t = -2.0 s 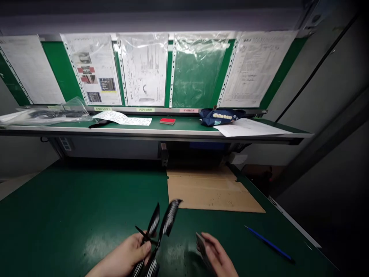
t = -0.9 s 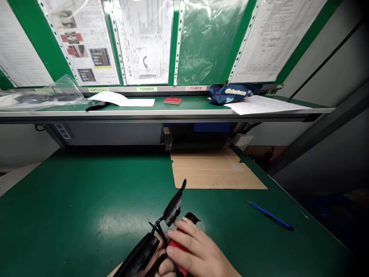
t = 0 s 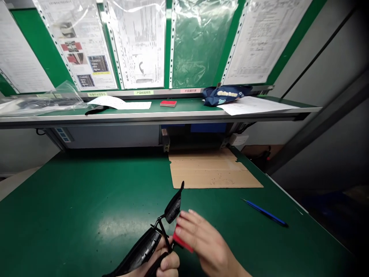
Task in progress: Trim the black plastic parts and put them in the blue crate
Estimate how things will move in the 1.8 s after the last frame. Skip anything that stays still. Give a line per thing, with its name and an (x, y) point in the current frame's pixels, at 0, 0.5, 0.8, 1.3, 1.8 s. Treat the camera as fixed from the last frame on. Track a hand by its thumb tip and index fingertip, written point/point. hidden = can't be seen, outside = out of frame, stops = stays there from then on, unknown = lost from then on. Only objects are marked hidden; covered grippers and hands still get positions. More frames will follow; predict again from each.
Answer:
red square pad: (183, 241) (196, 217) (188, 228) (194, 227) (198, 227)
pair of long black plastic parts: (140, 255) (151, 265) (150, 264) (155, 260) hidden
short curved black plastic part: (174, 205) (178, 207) (178, 206) (182, 206) (156, 207)
short curved black plastic part: (180, 222) (177, 225) (177, 225) (175, 228) hidden
thin black plastic sprue: (161, 229) (157, 237) (158, 235) (161, 233) (146, 238)
left hand: (166, 235)/(168, 250) (167, 231)/(178, 236) (170, 233)/(183, 238) (168, 226)/(178, 230) (149, 213)/(144, 226)
right hand: (197, 235)/(181, 225) (193, 216)/(189, 216) (184, 224)/(177, 225) (189, 221)/(182, 222) (205, 229)/(199, 217)

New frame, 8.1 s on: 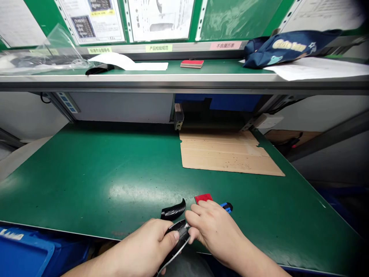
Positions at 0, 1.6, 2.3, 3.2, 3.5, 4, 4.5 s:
blue trimming knife: (222, 209) (225, 211) (229, 213) (229, 220) (229, 223) (232, 223) hidden
pair of long black plastic parts: (175, 241) (180, 242) (187, 249) (177, 230) (179, 234) (179, 241) (181, 242)
left hand: (178, 229)/(181, 250) (185, 231)/(186, 248) (193, 240)/(194, 252) (180, 217)/(184, 215) (183, 221)/(187, 218) (184, 229)/(188, 225) (183, 229)/(186, 232)
right hand: (182, 225)/(196, 228) (189, 236)/(193, 222) (191, 234)/(204, 236) (191, 236)/(192, 237) (192, 244)/(191, 221) (187, 236)/(198, 236) (188, 245)/(196, 252)

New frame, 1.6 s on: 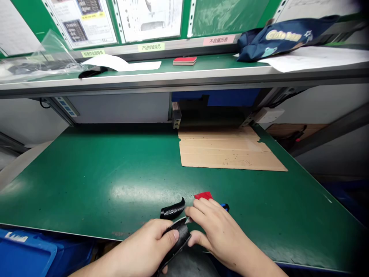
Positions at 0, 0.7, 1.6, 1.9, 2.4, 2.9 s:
blue trimming knife: (221, 209) (225, 210) (225, 218) (225, 220) (229, 221) hidden
pair of long black plastic parts: (175, 241) (181, 248) (173, 229) (174, 234) (174, 240) (176, 241)
left hand: (179, 230)/(182, 247) (187, 239)/(189, 251) (175, 216)/(181, 214) (178, 220)/(183, 217) (179, 228)/(184, 224) (178, 228)/(182, 231)
right hand: (185, 235)/(189, 221) (186, 233)/(201, 234) (187, 235)/(189, 236) (187, 243)/(188, 219) (184, 235)/(195, 235) (184, 244)/(193, 251)

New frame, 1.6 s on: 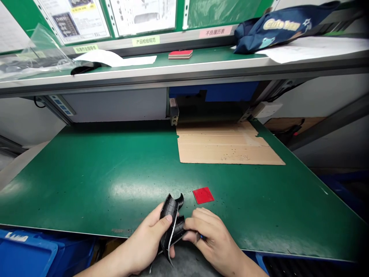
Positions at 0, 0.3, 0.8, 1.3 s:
pair of long black plastic parts: (171, 225) (171, 229) (171, 235) (174, 236)
left hand: (172, 212)/(178, 210) (175, 215)/(180, 212) (176, 223)/(182, 219) (176, 223)/(180, 226)
right hand: (185, 230)/(186, 231) (184, 238)/(185, 215) (181, 230)/(193, 229) (182, 239)/(191, 245)

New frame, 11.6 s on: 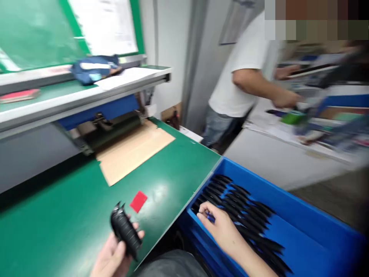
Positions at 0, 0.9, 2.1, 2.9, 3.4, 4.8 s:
blue trimming knife: (210, 218) (135, 209) hidden (139, 211) (133, 224) (131, 225)
short curved black plastic part: (126, 230) (74, 268) (80, 243) (82, 239) (80, 241) (72, 240)
short curved black plastic part: (118, 223) hidden hidden hidden hidden (102, 214)
left hand: (120, 239)/(128, 222) outside/(76, 251) (77, 255)/(81, 234) (84, 246)/(85, 230) (83, 247)/(83, 232) (80, 244)/(85, 225)
right hand: (198, 214)/(200, 217) (103, 269)/(109, 234) (105, 241)/(119, 234) (122, 225)/(132, 226) (117, 229)/(126, 231) (117, 224)/(112, 222)

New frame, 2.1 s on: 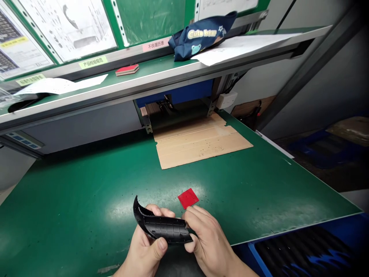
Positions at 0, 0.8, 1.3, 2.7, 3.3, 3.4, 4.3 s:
blue trimming knife: hidden (218, 228) (212, 241) (212, 242) (189, 246) (194, 241) (226, 212)
short curved black plastic part: (161, 226) (160, 220) (160, 222) (150, 213) (163, 207) (155, 200) (159, 204)
short curved black plastic part: hidden hidden hidden (175, 205) (159, 217) (159, 216) (168, 229)
left hand: (162, 239)/(160, 215) (165, 231)/(159, 210) (166, 234)/(159, 213) (158, 224)/(158, 205) (150, 205)/(163, 205) (151, 207)/(165, 204) (173, 244)/(170, 215)
right hand: (190, 246)/(190, 236) (195, 230)/(206, 238) (190, 231)/(200, 240) (189, 225)/(187, 222) (172, 236)/(169, 234) (177, 231)/(175, 230) (187, 250)/(196, 231)

